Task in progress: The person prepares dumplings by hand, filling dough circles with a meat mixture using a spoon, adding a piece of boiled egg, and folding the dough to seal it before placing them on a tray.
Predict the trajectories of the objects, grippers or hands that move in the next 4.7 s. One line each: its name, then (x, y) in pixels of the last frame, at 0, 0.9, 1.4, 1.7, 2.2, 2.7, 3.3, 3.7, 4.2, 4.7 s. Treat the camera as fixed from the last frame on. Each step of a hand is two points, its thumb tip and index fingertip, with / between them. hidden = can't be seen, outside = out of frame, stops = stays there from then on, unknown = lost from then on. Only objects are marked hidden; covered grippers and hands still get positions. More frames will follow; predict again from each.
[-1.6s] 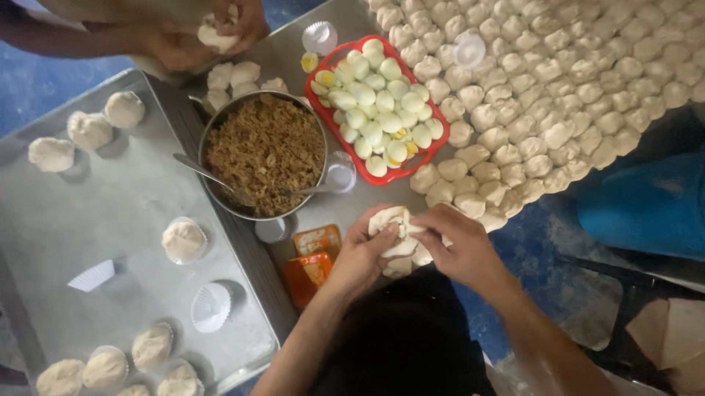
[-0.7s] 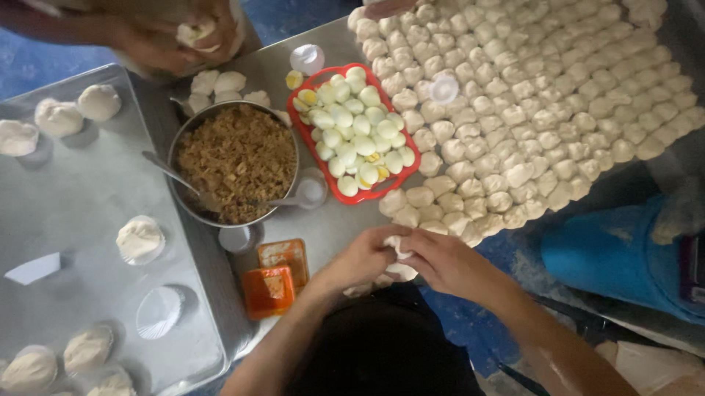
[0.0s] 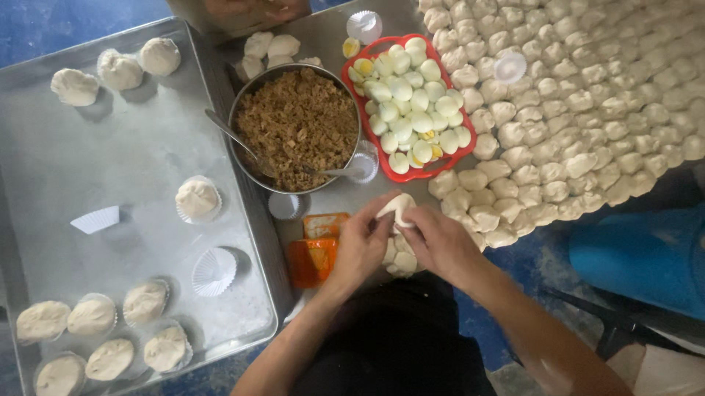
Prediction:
white filled dumpling: (398, 210) (393, 224) (397, 220) (377, 164) (384, 166) (384, 187) (355, 230) (236, 259) (236, 284) (231, 237)
stack of white paper liners: (214, 271) (214, 271) (214, 271) (214, 271) (214, 271) (214, 271) (214, 271) (214, 271) (220, 288) (216, 248)
left hand: (394, 215)/(399, 191) (369, 221)/(393, 201) (378, 194)/(411, 188) (368, 111)/(384, 95) (361, 141)/(391, 152) (376, 167)/(381, 162) (316, 201)/(343, 202) (218, 302)/(218, 275) (200, 302)/(222, 272) (170, 264)/(192, 235)
right hand: (402, 229)/(405, 210) (408, 234)/(410, 218) (410, 225)/(412, 203) (387, 168)/(389, 151) (400, 175)/(402, 167) (393, 200)/(395, 189) (346, 245)/(326, 216) (245, 270)/(210, 257) (235, 301)/(212, 291) (229, 251)/(210, 223)

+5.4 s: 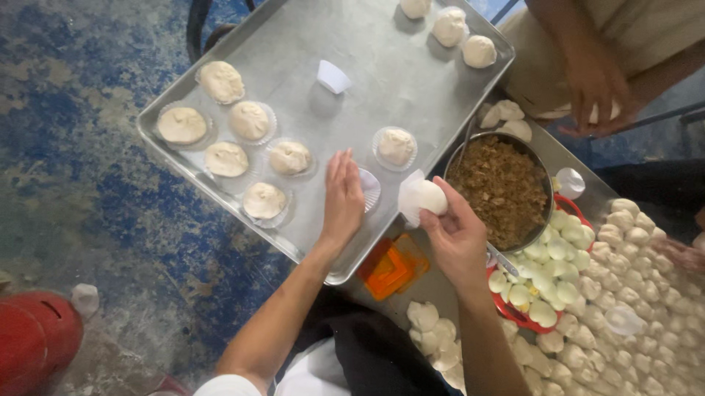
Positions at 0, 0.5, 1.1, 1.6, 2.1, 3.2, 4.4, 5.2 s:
white filled dumpling: (426, 199) (390, 194) (257, 82) (266, 70) stops
dumpling in paper liner: (394, 147) (394, 147) (394, 147) (395, 166) (290, 111) (301, 107) stops
round dough wrapper: hidden hidden hidden hidden hidden outside (503, 363) hidden
stack of white paper liners: (367, 189) (357, 206) stops
single white paper liner: (411, 198) (375, 195) (313, 126) (265, 72) stops
left hand: (352, 168)/(349, 152) (345, 213)/(350, 186) (332, 234)/(327, 234) (327, 238)/(326, 236) (328, 236)/(329, 236) outside (534, 308)/(561, 322) (547, 325)/(545, 292)
right hand: (423, 214)/(436, 182) (386, 205)/(392, 174) (257, 93)/(245, 55) (384, 167)/(393, 145) (283, 117)/(287, 87) (504, 393)/(509, 385) (506, 368)/(514, 350) (515, 345)/(585, 325)

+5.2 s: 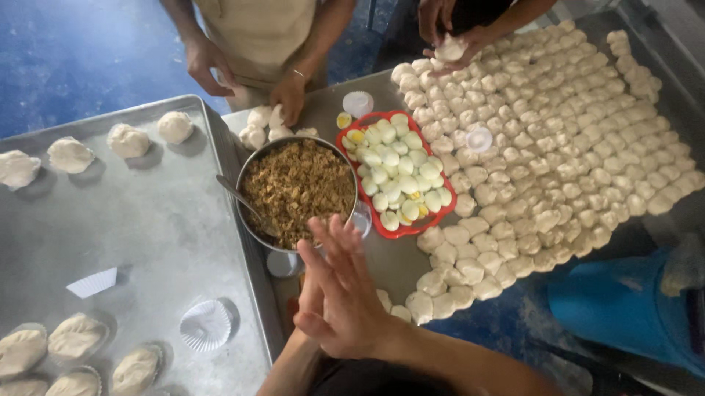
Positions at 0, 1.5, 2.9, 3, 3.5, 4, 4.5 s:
round dough wrapper: hidden (301, 293) (278, 302) (278, 294) (273, 273) (278, 272) (302, 209)
metal spoon: (334, 231) (334, 231) (315, 215) (309, 213) (316, 238) (329, 220) (311, 224)
left hand: (319, 263)/(326, 224) (285, 291)/(299, 285) (265, 295)/(275, 285) (264, 288)/(274, 279) (264, 270)/(272, 260) (269, 269)/(279, 260) (285, 198)/(298, 190)

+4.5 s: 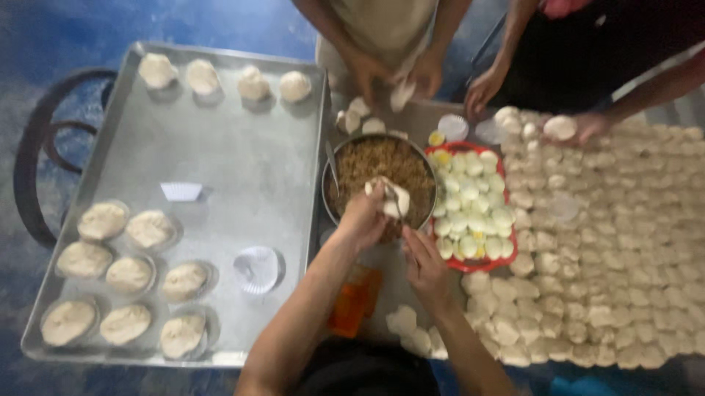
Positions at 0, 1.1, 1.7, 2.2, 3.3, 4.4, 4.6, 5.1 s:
round dough wrapper: (389, 198) (360, 221) (353, 239) (347, 248) (371, 205) (360, 233) (344, 247) (355, 252)
metal spoon: (398, 215) (420, 217) (401, 226) (407, 218) (393, 213) (436, 219) (447, 225) (447, 225)
left hand: (379, 182)/(392, 179) (357, 209)/(363, 203) (348, 229)/(355, 223) (342, 239)/(351, 235) (359, 197)/(369, 191) (361, 230)/(360, 218) (347, 245)/(346, 232) (359, 248)/(359, 236)
right hand: (409, 248)/(409, 230) (444, 237)/(433, 227) (406, 236)/(401, 228) (429, 237)/(422, 228) (415, 263)/(411, 242) (423, 235)/(416, 228) (486, 232)/(477, 227) (497, 218)/(516, 207)

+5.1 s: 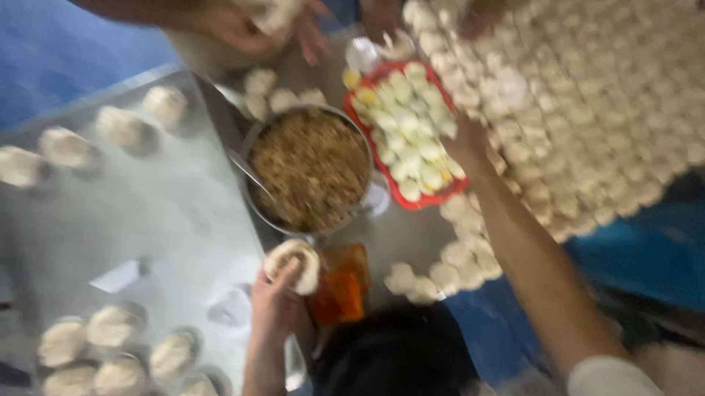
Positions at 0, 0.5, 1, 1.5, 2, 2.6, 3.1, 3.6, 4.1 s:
round dough wrapper: (293, 266) (307, 271) (325, 288) (385, 256) (386, 263) (376, 272) (362, 255) (374, 264) (384, 271)
boiled egg half: (448, 129) (415, 235) (403, 247) (403, 247) (389, 262) (374, 268) (360, 255) (374, 269) (382, 272)
boiled egg half: hidden (407, 244) (388, 264) (388, 264) (388, 264) (388, 264) (388, 264) hidden hidden
left hand: (293, 262)/(291, 247) (308, 265)/(306, 251) (330, 284)/(328, 268) (394, 252)/(391, 246) (382, 252)/(390, 245) (376, 266)/(381, 248) (360, 258)/(360, 231) (375, 271)/(372, 243) (385, 275)/(383, 249)
right hand: (441, 139)/(456, 117) (413, 225)/(419, 209) (401, 252)/(402, 236) (407, 251)/(407, 244) (395, 264)/(397, 252) (402, 267)/(398, 249) (406, 257)/(406, 246) (397, 269)/(397, 255) (407, 277)/(404, 255)

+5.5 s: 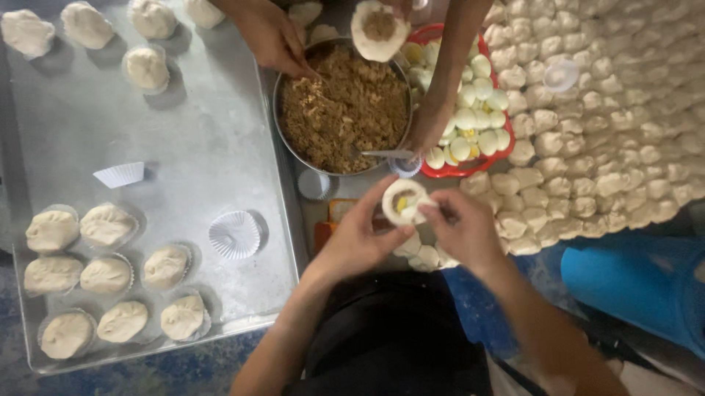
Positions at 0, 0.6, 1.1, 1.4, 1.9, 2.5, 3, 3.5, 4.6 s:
round dough wrapper: (405, 204) (403, 203) (402, 200) (381, 210) (397, 227) (393, 228) (391, 205) (392, 221) (412, 240)
left hand: (409, 229)/(396, 176) (402, 218)/(393, 185) (399, 224)/(392, 191) (400, 251)/(374, 187) (400, 250)/(405, 203) (397, 237)/(416, 190) (352, 194)/(393, 183) (380, 208)/(384, 193) (328, 215)/(323, 207)
right hand: (423, 210)/(429, 203) (411, 219)/(419, 204) (414, 215)/(419, 198) (409, 225)/(406, 202) (418, 237)/(422, 214) (411, 235)/(411, 218) (413, 209)/(416, 196) (408, 234)/(410, 224) (411, 255)/(414, 224)

